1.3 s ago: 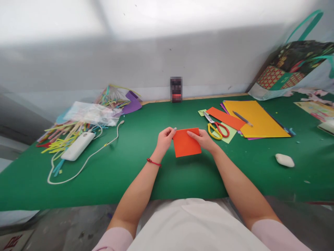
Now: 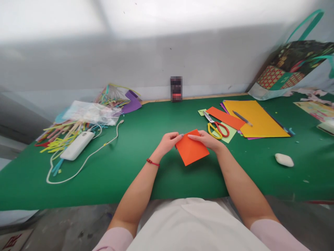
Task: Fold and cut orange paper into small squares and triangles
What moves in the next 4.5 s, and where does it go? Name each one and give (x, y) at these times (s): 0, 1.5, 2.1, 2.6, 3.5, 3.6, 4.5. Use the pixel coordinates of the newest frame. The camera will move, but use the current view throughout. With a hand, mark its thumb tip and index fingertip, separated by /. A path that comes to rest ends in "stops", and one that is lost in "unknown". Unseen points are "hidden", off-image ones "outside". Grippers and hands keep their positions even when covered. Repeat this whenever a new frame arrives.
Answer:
folded orange paper square: (192, 147) (192, 149) (193, 155) (190, 143) (186, 146) (186, 149) (190, 159)
left hand: (184, 135)/(176, 143) (186, 138)/(176, 144) (189, 142)/(180, 148) (182, 133)/(175, 141) (179, 130)/(177, 138) (181, 132)/(178, 139) (187, 140)/(182, 146)
right hand: (188, 136)/(186, 140) (191, 129)/(190, 138) (187, 135)/(192, 143) (193, 127)/(193, 133) (188, 133)/(190, 139) (191, 139)/(194, 145) (186, 141)/(184, 148)

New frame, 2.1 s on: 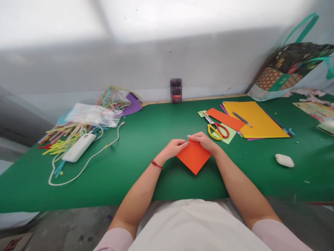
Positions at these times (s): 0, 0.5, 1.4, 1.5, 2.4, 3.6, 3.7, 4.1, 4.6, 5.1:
folded orange paper square: (194, 155) (191, 144) (186, 147) (187, 150) (191, 160) (187, 155) (187, 155) (186, 155) (184, 153) (183, 149)
left hand: (189, 143)/(181, 149) (182, 134)/(175, 142) (180, 131)/(177, 139) (181, 133)/(178, 141) (187, 141)/(183, 147) (184, 136)/(178, 143) (184, 137)/(179, 144) (184, 136)/(179, 143) (182, 134)/(177, 140) (179, 131)/(175, 138)
right hand: (187, 137)/(192, 144) (193, 128)/(194, 134) (189, 135)/(190, 140) (191, 140)/(194, 145) (186, 142)/(185, 149) (188, 142)/(192, 148) (187, 142)/(189, 148) (187, 141)/(188, 148) (190, 140)/(197, 147) (191, 136)/(196, 141)

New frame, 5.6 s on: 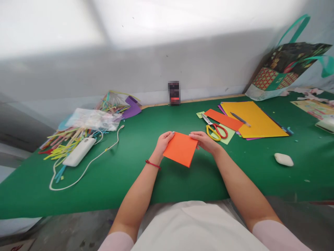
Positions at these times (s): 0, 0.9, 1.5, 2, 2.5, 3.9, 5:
folded orange paper square: (181, 149) (180, 147) (180, 148) (180, 150) (182, 141) (189, 151) (189, 153)
left hand: (176, 133)/(173, 138) (176, 132)/(173, 137) (176, 133)/(172, 138) (176, 134)/(173, 139) (173, 130)/(172, 138) (179, 136)/(178, 145) (179, 137)/(178, 145)
right hand: (189, 136)/(195, 141) (192, 134)/(195, 141) (190, 137)/(198, 141) (192, 138)/(199, 142) (185, 135)/(184, 138) (189, 144)/(188, 145) (186, 134)/(188, 144)

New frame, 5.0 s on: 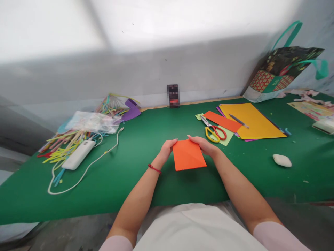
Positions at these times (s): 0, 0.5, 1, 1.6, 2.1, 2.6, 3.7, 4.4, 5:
right hand: (186, 136)/(187, 146) (185, 138)/(189, 147) (185, 138)/(186, 147) (183, 142)/(188, 151) stops

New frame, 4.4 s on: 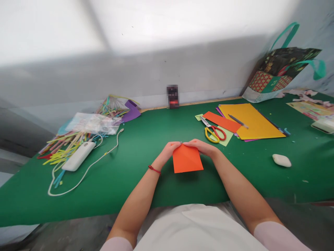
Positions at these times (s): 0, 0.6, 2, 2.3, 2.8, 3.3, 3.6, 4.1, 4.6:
folded orange paper square: (187, 158) (187, 158) (187, 158) (187, 158) (187, 158) (187, 158) (185, 153) stops

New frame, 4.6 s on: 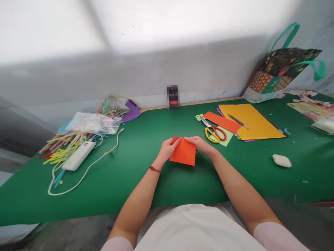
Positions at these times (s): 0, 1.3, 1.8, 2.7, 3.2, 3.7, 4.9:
folded orange paper square: (183, 151) (184, 151) (184, 151) (183, 150) (183, 145) (179, 140) (177, 134)
left hand: (180, 140)/(180, 144) (180, 141)/(180, 145) (181, 141)/(181, 145) (180, 139)/(179, 144) (177, 135)/(177, 141) (171, 132)/(174, 138) (169, 131)/(174, 141)
right hand: (184, 138)/(190, 146) (184, 137)/(185, 146) (184, 138)/(184, 145) (191, 130)/(192, 144) (187, 133)/(189, 143) (186, 134)/(191, 145) (183, 138)/(187, 152)

